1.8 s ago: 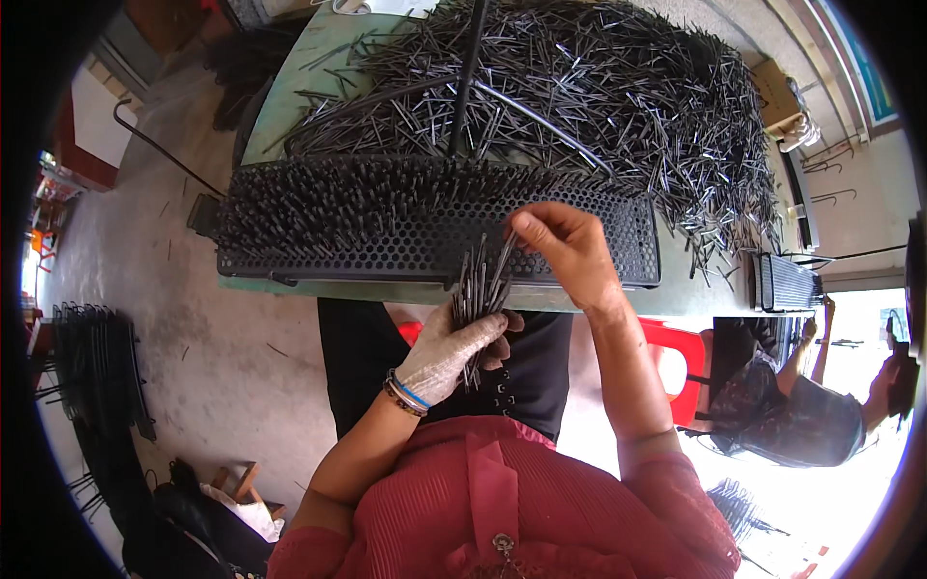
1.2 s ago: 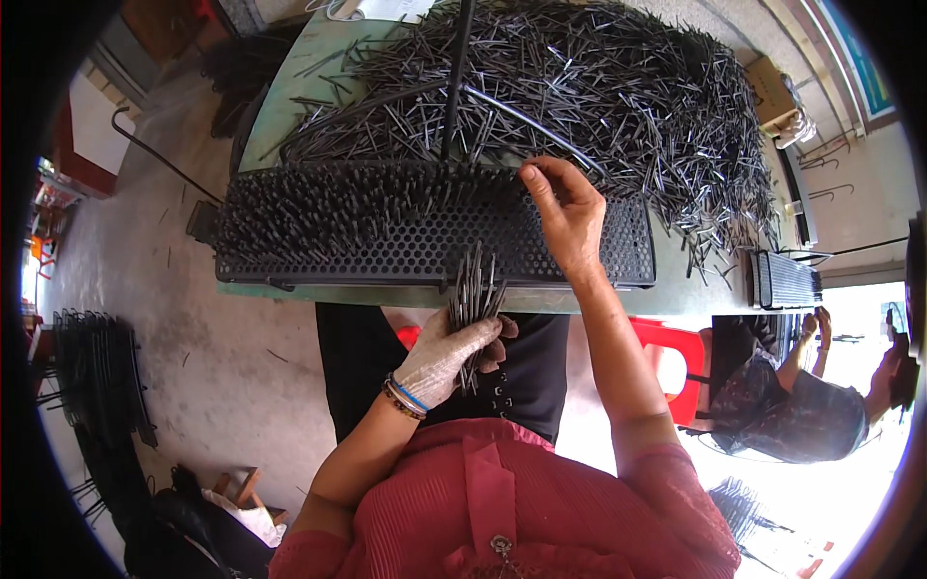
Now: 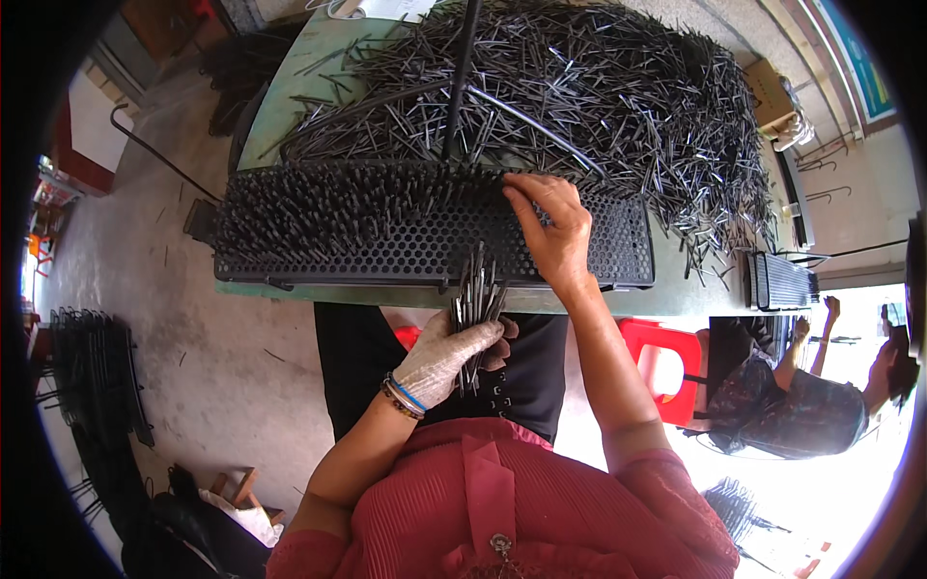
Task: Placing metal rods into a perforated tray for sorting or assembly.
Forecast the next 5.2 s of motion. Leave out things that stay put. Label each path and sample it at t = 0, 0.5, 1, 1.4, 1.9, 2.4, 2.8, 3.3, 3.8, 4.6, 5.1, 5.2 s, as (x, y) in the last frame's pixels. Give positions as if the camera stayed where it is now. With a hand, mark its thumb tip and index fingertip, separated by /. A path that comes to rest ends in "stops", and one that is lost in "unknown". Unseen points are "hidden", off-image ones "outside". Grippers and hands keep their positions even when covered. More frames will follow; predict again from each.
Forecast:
bundle of thin metal rods: (477, 305) (471, 304) (457, 296) (456, 298) (454, 300) (446, 298) (454, 301) (453, 301) (455, 299) (454, 303) (471, 304) (476, 305)
few thin metal rods: hidden hidden (491, 291) (471, 183) hidden hidden hidden hidden hidden hidden hidden hidden
few thin metal rods: hidden hidden hidden hidden hidden (475, 269) (458, 183) hidden hidden hidden hidden hidden
few thin metal rods: hidden hidden hidden hidden hidden hidden hidden hidden hidden hidden (492, 240) (502, 212)
left hand: (494, 324)/(503, 319) (492, 321)/(499, 317) (479, 308)/(490, 301) (477, 315)/(485, 306) (476, 316)/(486, 307) (456, 300)/(474, 299) (469, 308)/(480, 300) (467, 309)/(478, 303) (469, 312)/(477, 307) (471, 316)/(479, 307) (487, 317)/(494, 305) (490, 319)/(498, 308)
right hand: (514, 192)/(516, 173) (508, 194)/(500, 173) (498, 257)/(495, 253) (489, 177)/(491, 162) (485, 172)/(483, 156) (472, 229)/(465, 218) (477, 173)/(479, 158) (479, 174)/(481, 158) (463, 200)/(460, 177) (481, 211)/(484, 192) (510, 204)/(505, 201) (522, 184)/(518, 178)

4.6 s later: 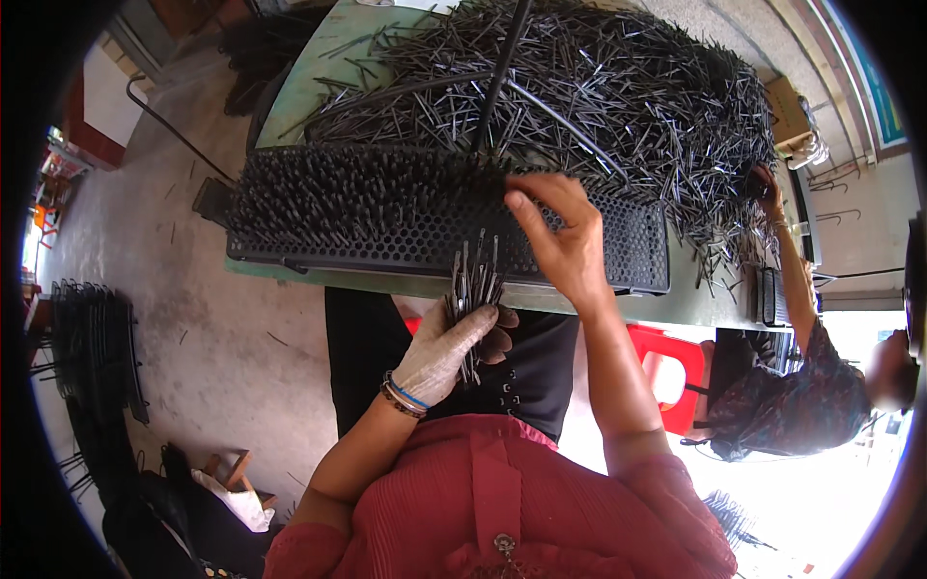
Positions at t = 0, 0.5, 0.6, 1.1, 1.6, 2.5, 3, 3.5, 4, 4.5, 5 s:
bundle of thin metal rods: (472, 297) (490, 299) (494, 300) (493, 304) (491, 307) (490, 308) (491, 308) (490, 307) (483, 297) (504, 294) (500, 300)
few thin metal rods: hidden (516, 235) (528, 208) (532, 183) hidden hidden hidden hidden hidden hidden hidden
few thin metal rods: hidden hidden hidden hidden hidden hidden hidden hidden hidden (533, 261) (555, 187)
left hand: (490, 310)/(497, 302) (505, 313)/(512, 301) (508, 314)/(515, 304) (508, 318)/(518, 310) (508, 320)/(519, 309) (506, 322)/(517, 313) (505, 321)/(517, 314) (505, 320)/(516, 315) (504, 306)/(516, 308) (520, 302)/(526, 305) (515, 307)/(524, 309)
right hand: (508, 205)/(512, 186) (538, 201)/(531, 198) (551, 182)/(545, 176) (547, 173)/(544, 163) (547, 176)/(546, 166) (541, 183)/(535, 173) (521, 194)/(525, 184) (520, 197)/(525, 187) (528, 224)/(532, 212) (546, 223)/(544, 228) (570, 178)/(575, 169)

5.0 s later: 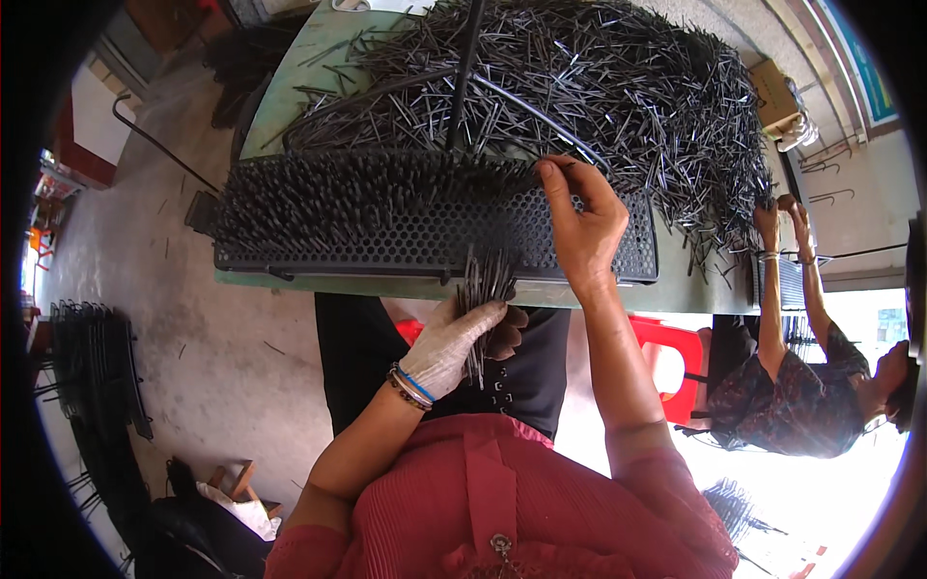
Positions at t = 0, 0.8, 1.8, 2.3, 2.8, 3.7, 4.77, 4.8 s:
right hand: (546, 170)/(551, 160) (507, 190)/(513, 179) (520, 179)/(525, 146) (514, 190)/(509, 165) (514, 188)/(507, 164) (498, 195)/(491, 175) (507, 185)/(498, 169) (508, 184)/(499, 168)

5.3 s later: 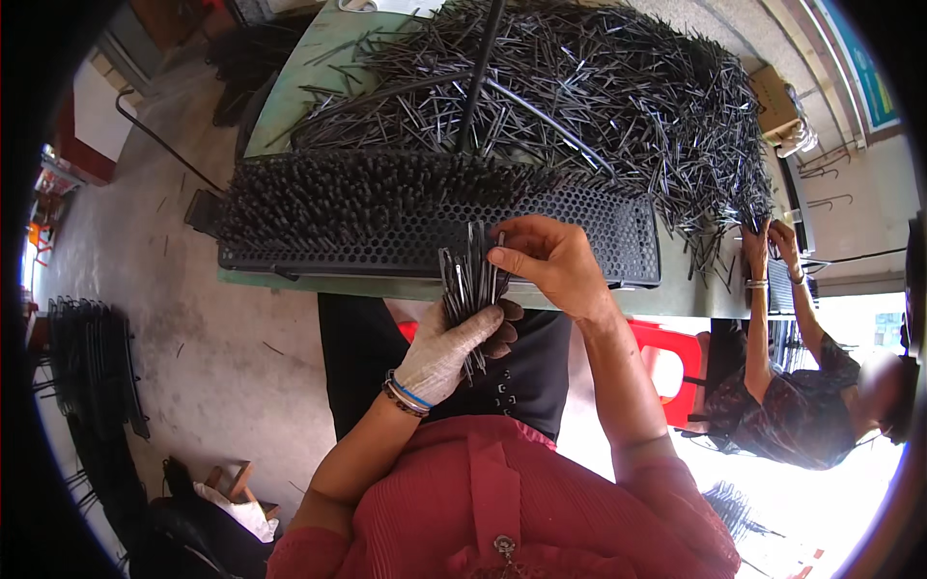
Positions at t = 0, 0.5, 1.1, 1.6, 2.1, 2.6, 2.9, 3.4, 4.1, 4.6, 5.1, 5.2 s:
few thin metal rods: (495, 272) (503, 191) hidden hidden hidden hidden hidden hidden hidden hidden hidden hidden
few thin metal rods: hidden hidden hidden hidden hidden (473, 268) (493, 253) (494, 183) hidden hidden hidden hidden
right hand: (497, 250)/(495, 233) (515, 180)/(515, 160) (482, 178)/(485, 162) (469, 190)/(468, 176) (468, 191)/(464, 175) (481, 229)/(486, 219) (509, 209)/(500, 211) (509, 165)/(509, 157) (486, 190)/(490, 173) (479, 194)/(480, 173) (489, 191)/(495, 182) (489, 193)/(495, 184)

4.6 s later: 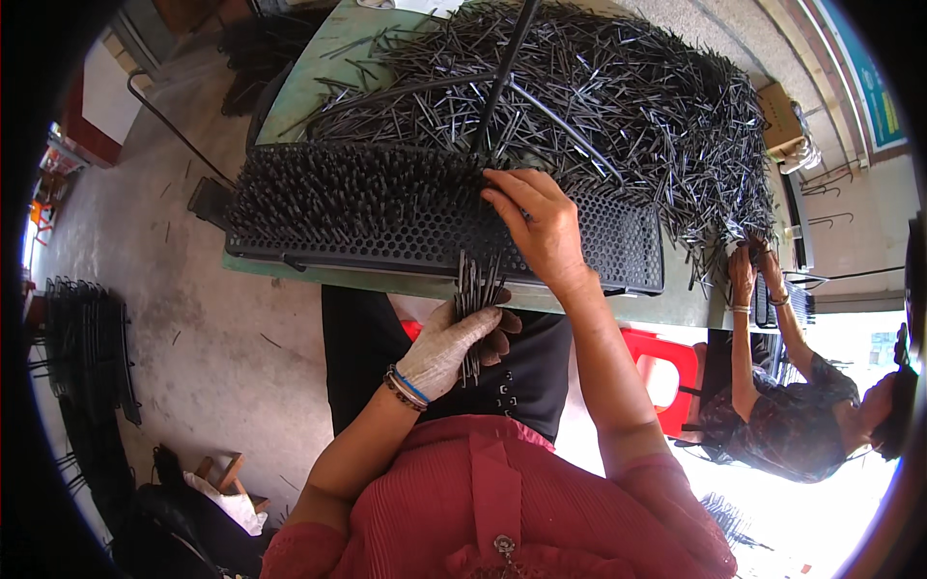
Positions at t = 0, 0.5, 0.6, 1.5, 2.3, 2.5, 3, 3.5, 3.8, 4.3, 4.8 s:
right hand: (492, 194)/(494, 174) (502, 192)/(507, 183) (502, 193)/(507, 185) (499, 248)/(501, 242) (543, 179)/(546, 169) (526, 195)/(530, 182) (512, 199)/(519, 186) (511, 197)/(515, 183) (515, 192)/(517, 177) (512, 201)/(514, 180) (502, 224)/(500, 222)

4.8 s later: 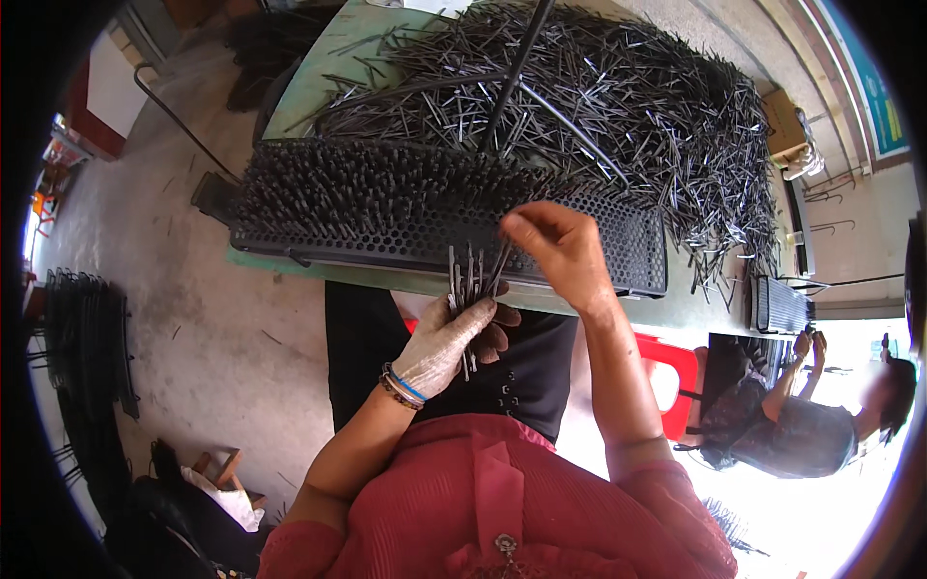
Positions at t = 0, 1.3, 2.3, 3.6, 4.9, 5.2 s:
bundle of thin metal rods: (468, 295) (469, 303) (474, 299) (464, 299) (448, 305) (450, 305)
left hand: (489, 302)/(502, 297) (487, 311)/(499, 302) (494, 297)/(509, 290) (482, 304)/(499, 300) (465, 303)/(478, 297) (466, 304)/(481, 299)
right hand: (509, 223)/(507, 222) (479, 190)/(481, 178) (527, 187)/(529, 176) (480, 248)/(485, 243) (452, 204)/(458, 186) (453, 202)/(456, 182)

